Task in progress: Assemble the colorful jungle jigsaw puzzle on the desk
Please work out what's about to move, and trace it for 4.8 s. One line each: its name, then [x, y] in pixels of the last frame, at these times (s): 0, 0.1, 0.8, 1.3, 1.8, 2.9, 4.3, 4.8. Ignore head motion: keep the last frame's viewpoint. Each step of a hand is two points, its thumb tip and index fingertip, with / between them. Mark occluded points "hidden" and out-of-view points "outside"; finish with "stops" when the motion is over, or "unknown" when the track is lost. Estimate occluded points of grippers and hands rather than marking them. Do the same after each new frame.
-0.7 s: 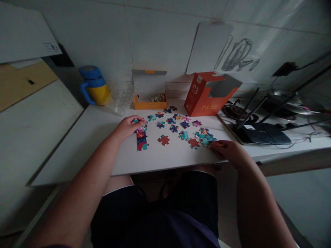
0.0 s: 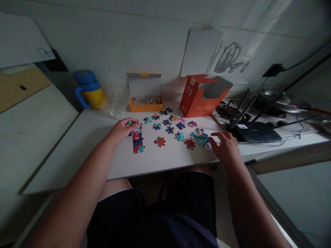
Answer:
left hand: [141, 125]/[139, 124] [141, 125]/[138, 124] [141, 125]/[138, 124] [141, 124]/[138, 124] [141, 124]/[138, 124] [135, 116]/[141, 125] [144, 128]/[143, 126] [145, 129]/[144, 126]
right hand: [210, 139]/[212, 136] [203, 139]/[201, 135] [204, 138]/[202, 135] [186, 142]/[184, 140] [185, 143]/[183, 140] [138, 134]/[138, 131] [150, 118]/[153, 122] [151, 119]/[155, 121]

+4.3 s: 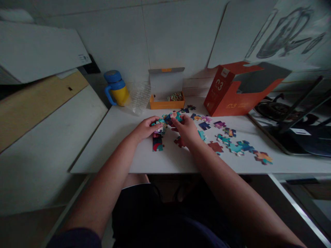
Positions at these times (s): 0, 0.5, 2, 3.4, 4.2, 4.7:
bunch of colorful puzzle pieces: [159, 125] [159, 128] [162, 125] [134, 111] [137, 112] [137, 113]
small stack of dark multicolored puzzle pieces: [174, 118] [174, 117] [175, 120] [159, 112] [162, 112] [157, 115]
left hand: [165, 126]/[163, 124] [165, 127]/[164, 123] [165, 132]/[165, 121] [132, 105]/[130, 108] [136, 106]/[134, 109] [138, 107]/[135, 109]
right hand: [171, 116]/[174, 119] [171, 117]/[176, 119] [168, 121]/[171, 122] [155, 111]/[157, 116] [161, 110]/[163, 116] [154, 114]/[156, 120]

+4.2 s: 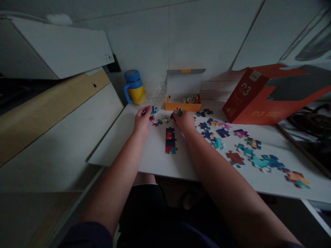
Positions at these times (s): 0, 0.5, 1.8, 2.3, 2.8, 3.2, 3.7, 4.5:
bunch of colorful puzzle pieces: [152, 112] [153, 112] [153, 113] [153, 112] [152, 112] [154, 112] [156, 114] [161, 115]
left hand: [153, 106]/[149, 108] [154, 106]/[150, 108] [153, 106]/[150, 108] [153, 106]/[150, 108] [153, 106]/[150, 108] [154, 106]/[151, 108] [157, 107]/[153, 109] [160, 111]/[159, 110]
right hand: [176, 111]/[177, 117] [168, 115]/[170, 120] [172, 111]/[174, 116] [178, 109]/[180, 114] [170, 116]/[171, 121] [173, 117]/[174, 119] [172, 115]/[174, 113] [161, 114]/[163, 113]

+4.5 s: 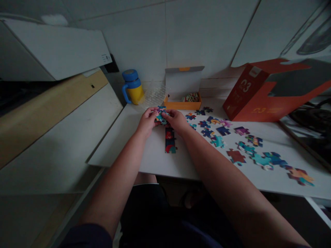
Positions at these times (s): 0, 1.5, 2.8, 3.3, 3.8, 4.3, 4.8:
bunch of colorful puzzle pieces: [160, 114] [162, 116] [162, 115] [167, 113] stops
navy blue puzzle piece: hidden hidden hidden hidden hidden [148, 116] [136, 117]
left hand: [159, 110]/[158, 110] [165, 114]/[164, 114] [153, 107]/[154, 112] [140, 108]/[139, 109] [138, 113]/[139, 112] [148, 110]/[148, 112] [159, 115]/[154, 115]
right hand: [160, 113]/[162, 113] [167, 107]/[165, 110] [157, 119]/[160, 109] [162, 116]/[165, 112] [162, 116]/[164, 113] [160, 116]/[164, 112] [164, 114]/[166, 112]

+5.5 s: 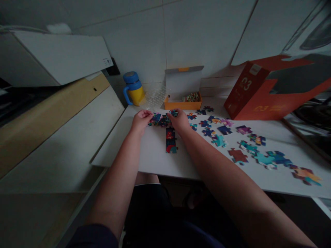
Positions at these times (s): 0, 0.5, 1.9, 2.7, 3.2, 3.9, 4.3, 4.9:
pink puzzle piece: [149, 114] [125, 115] [124, 122] stops
dark purple and teal puzzle piece: hidden hidden [162, 123] [160, 124] [123, 120] [120, 131] stops
teal puzzle piece with orange patch: hidden hidden hidden hidden hidden hidden [159, 117] [142, 117]
left hand: [155, 114]/[150, 114] [133, 111]/[131, 112] [127, 123]/[122, 123] [161, 132]/[159, 122] [128, 118]/[125, 117] [146, 113]/[146, 114] [158, 117]/[157, 119] [139, 117]/[140, 119]

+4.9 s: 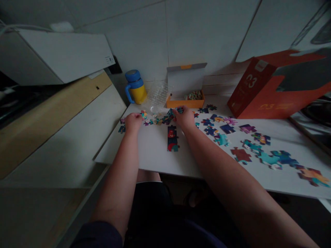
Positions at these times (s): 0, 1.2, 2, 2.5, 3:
left hand: [141, 116]/[142, 117] [164, 123]/[164, 121] [160, 121]/[162, 119] [165, 123]/[166, 122] [163, 120]/[164, 120]
right hand: [173, 110]/[175, 111] [173, 111]/[174, 115] [171, 111]/[171, 114] [178, 112]/[181, 109] [181, 109]/[185, 105]

